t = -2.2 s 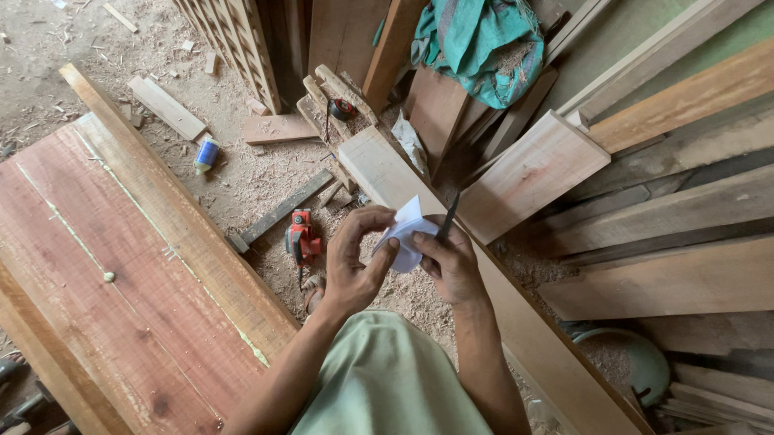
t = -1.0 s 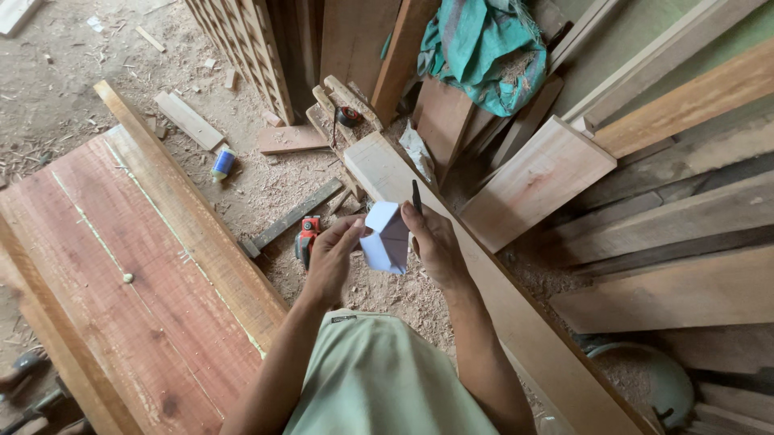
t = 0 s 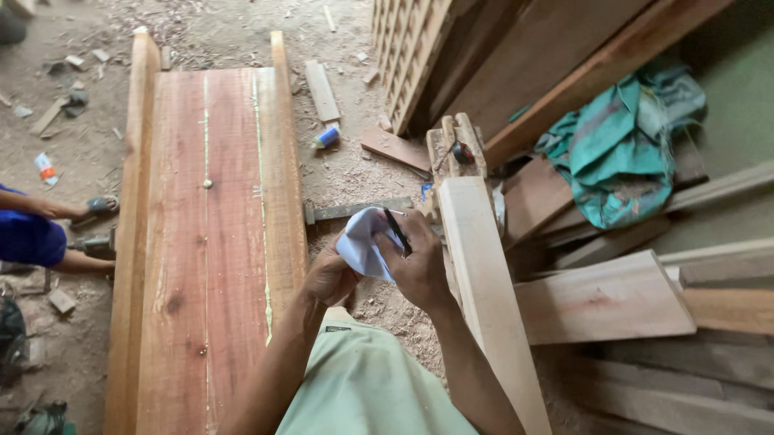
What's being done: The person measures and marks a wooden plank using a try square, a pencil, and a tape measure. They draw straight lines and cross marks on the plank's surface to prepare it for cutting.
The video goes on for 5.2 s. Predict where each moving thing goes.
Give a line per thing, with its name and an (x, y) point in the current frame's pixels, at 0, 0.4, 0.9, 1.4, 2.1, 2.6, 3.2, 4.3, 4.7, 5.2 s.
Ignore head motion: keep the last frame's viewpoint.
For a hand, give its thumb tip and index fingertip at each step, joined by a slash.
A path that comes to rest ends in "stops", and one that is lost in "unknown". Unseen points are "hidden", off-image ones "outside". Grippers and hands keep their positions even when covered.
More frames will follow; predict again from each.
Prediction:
folded white paper: (366, 244) (374, 240) (377, 221) (354, 216) (286, 219) (296, 223) (313, 216) (226, 205) (59, 231) (38, 264)
black pencil: (398, 232) (398, 224) (402, 207) (386, 211) (349, 221) (339, 218) (355, 203) (294, 206) (363, 227) (385, 235)
left hand: (361, 252)/(369, 223) (369, 247)/(374, 234) (368, 218)/(379, 209) (344, 211)/(346, 198) (281, 219)/(308, 214) (286, 213)/(312, 213) (296, 215)/(296, 205) (219, 234)/(225, 218) (67, 241)/(65, 227) (39, 254)/(33, 248)
right hand: (380, 237)/(383, 217) (387, 227)/(386, 221) (394, 215)/(392, 205) (371, 214)/(390, 182) (319, 230)/(314, 221) (320, 242)/(308, 216) (332, 221)/(326, 207) (273, 224)/(266, 216) (344, 235)/(339, 229) (367, 244)/(364, 238)

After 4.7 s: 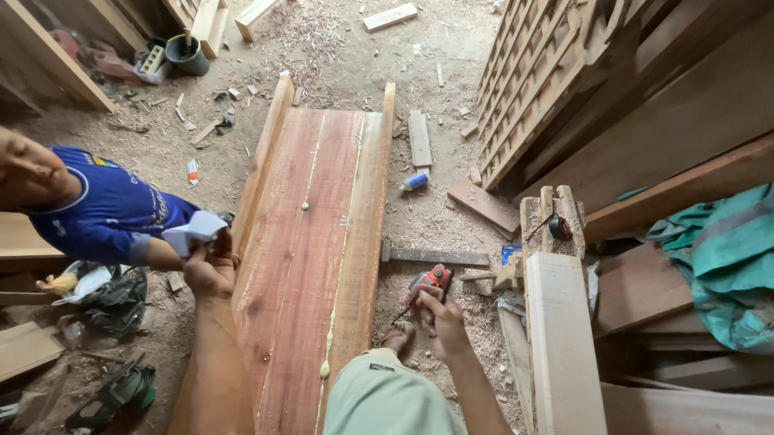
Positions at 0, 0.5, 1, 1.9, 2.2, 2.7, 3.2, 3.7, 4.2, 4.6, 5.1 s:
folded white paper: (193, 233) (170, 255) (111, 220) hidden hidden hidden hidden hidden hidden hidden hidden
black pencil: (445, 291) (464, 303) (504, 339) (493, 421) outside outside outside outside outside outside outside
left hand: (196, 242)/(198, 231) (173, 247)/(170, 241) (122, 236)/(119, 232) (430, 308)/(425, 306) (419, 341)/(416, 338) (459, 387)/(455, 383) (451, 388)/(450, 383) (446, 384)/(442, 378) (541, 401)/(529, 413) (502, 434)/(486, 428) outside
right hand: (424, 295)/(420, 287) (444, 308)/(441, 300) (485, 341)/(480, 333) (483, 417)/(481, 409) outside outside outside outside outside outside outside

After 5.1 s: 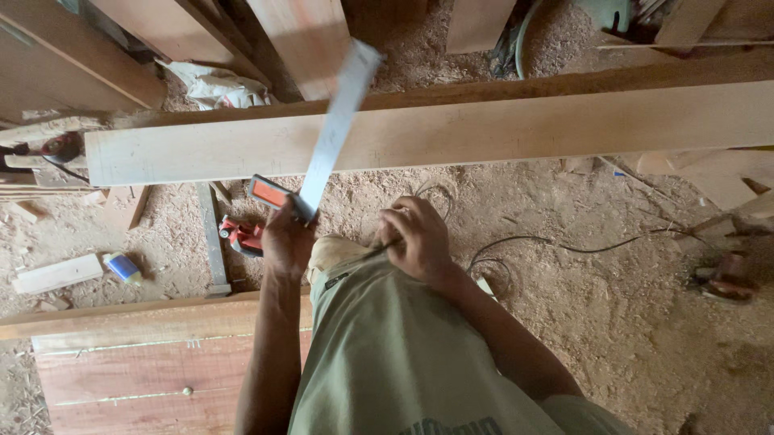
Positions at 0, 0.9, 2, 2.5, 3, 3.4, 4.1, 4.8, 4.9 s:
black pencil: (377, 250) (402, 172) (420, 159) (442, 179) (442, 180) (426, 153) (426, 152) (445, 164) (440, 170)
try square with orange handle: (327, 151) (381, 126) (390, 110) (399, 108) stops
left hand: (287, 199)/(293, 201) (359, 193)/(383, 151) (378, 192)/(396, 149) (375, 191)/(398, 147) (376, 193)/(397, 149) (376, 189)/(397, 155) (384, 191)/(403, 155) (380, 190)/(400, 150) (380, 190)/(400, 149)
right hand: (381, 226)/(386, 213) (383, 176)/(378, 182) (405, 166)/(401, 170) (427, 163)/(429, 160) (428, 166)/(427, 170) (408, 162)/(404, 166) (412, 160)/(407, 163) (437, 153)/(430, 152) (424, 154)/(424, 157)

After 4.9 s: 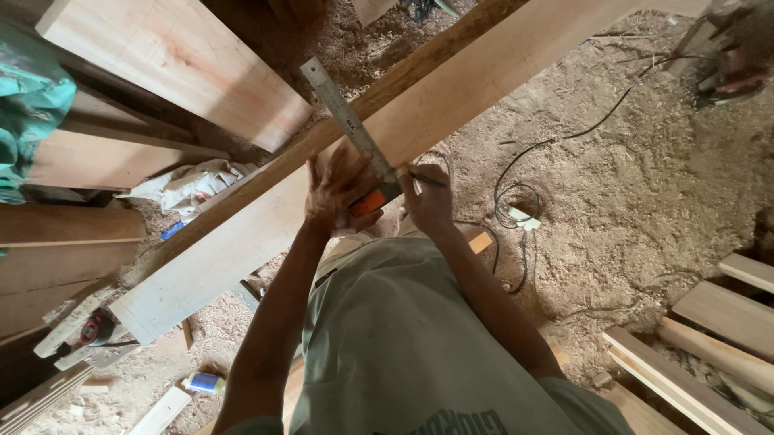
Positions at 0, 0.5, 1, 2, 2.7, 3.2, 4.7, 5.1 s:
black pencil: (423, 178) (424, 175) (407, 168) (407, 163) (422, 175) (433, 180) (388, 203) (396, 202)
try square with orange handle: (360, 140) (362, 136) (360, 141) (361, 139) (367, 140) (342, 155) (239, 261) (239, 261)
left hand: (382, 220)/(381, 176) (381, 217)/(381, 176) (377, 219)/(382, 183) (383, 219)/(383, 180) (383, 218)/(385, 180) (343, 218)/(339, 193) (241, 311)/(230, 295) (240, 311)/(229, 296)
right hand: (401, 172)/(404, 173) (406, 174)/(412, 181) (393, 181)/(391, 186) (397, 176)/(395, 185) (406, 170)/(407, 166) (416, 172)/(415, 162) (367, 197)/(365, 188) (373, 195)/(373, 192)

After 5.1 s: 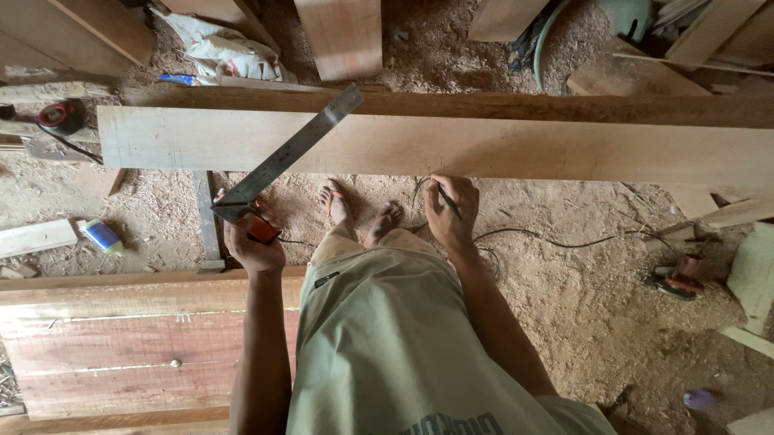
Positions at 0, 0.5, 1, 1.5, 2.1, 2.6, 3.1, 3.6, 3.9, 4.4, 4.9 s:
black pencil: (449, 201) (441, 201) (445, 192) (459, 217) (420, 207) (420, 210) (418, 211) (416, 208) (415, 207) (365, 228) (382, 237)
try square with orange handle: (273, 167) (272, 170) (275, 170) (270, 172) (262, 192) (261, 193) (261, 194) (258, 197) (259, 199) (251, 220) (243, 206)
left hand: (247, 217)/(244, 196) (251, 220)/(250, 201) (251, 220)/(253, 205) (250, 223)/(252, 207) (238, 243)/(243, 232) (239, 244)/(245, 234) (241, 245)/(245, 234) (239, 249)/(245, 239) (240, 251)/(244, 241) (233, 278)/(241, 264) (196, 263)/(219, 249)
right hand: (431, 182)/(434, 179) (424, 182)/(426, 178) (426, 171)/(427, 169) (443, 192)/(444, 185) (412, 192)/(414, 185) (413, 192)/(415, 186) (408, 192)/(411, 188) (408, 191)/(409, 186) (407, 190)/(408, 184) (346, 209)/(343, 201) (370, 235)/(369, 226)

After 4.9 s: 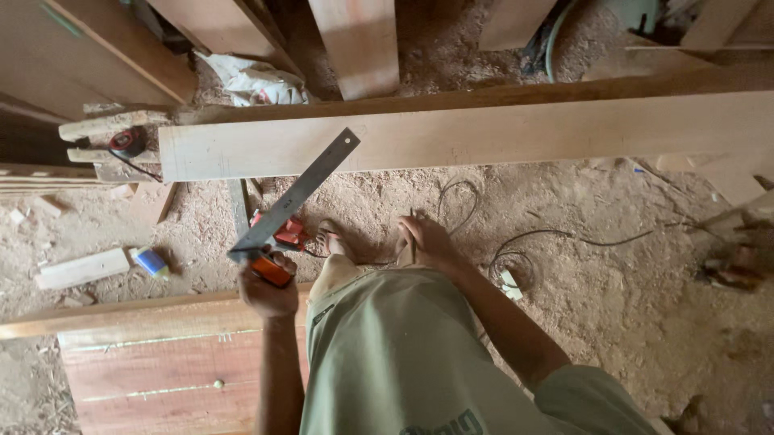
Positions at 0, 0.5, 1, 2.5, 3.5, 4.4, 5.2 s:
black pencil: (412, 236) (487, 213) (577, 185) hidden (551, 167) (553, 172) (562, 152)
try square with orange handle: (284, 208) (393, 230) (546, 137) (647, 105) stops
black and red tape measure: (128, 141) (128, 141) (128, 141) hidden (300, 146) (315, 132) (333, 124)
left hand: (242, 263)/(262, 249) (359, 220)/(366, 235) (352, 218)/(358, 216) (166, 110)/(180, 131) (287, 166)/(284, 161) (301, 158)/(297, 154) (300, 159)/(293, 158)
right hand: (400, 234)/(399, 226) (404, 244)/(409, 233) (555, 173)/(565, 173) (425, 182)/(427, 172) (516, 171)/(509, 169) (518, 164)/(517, 164) (524, 142)/(521, 146)

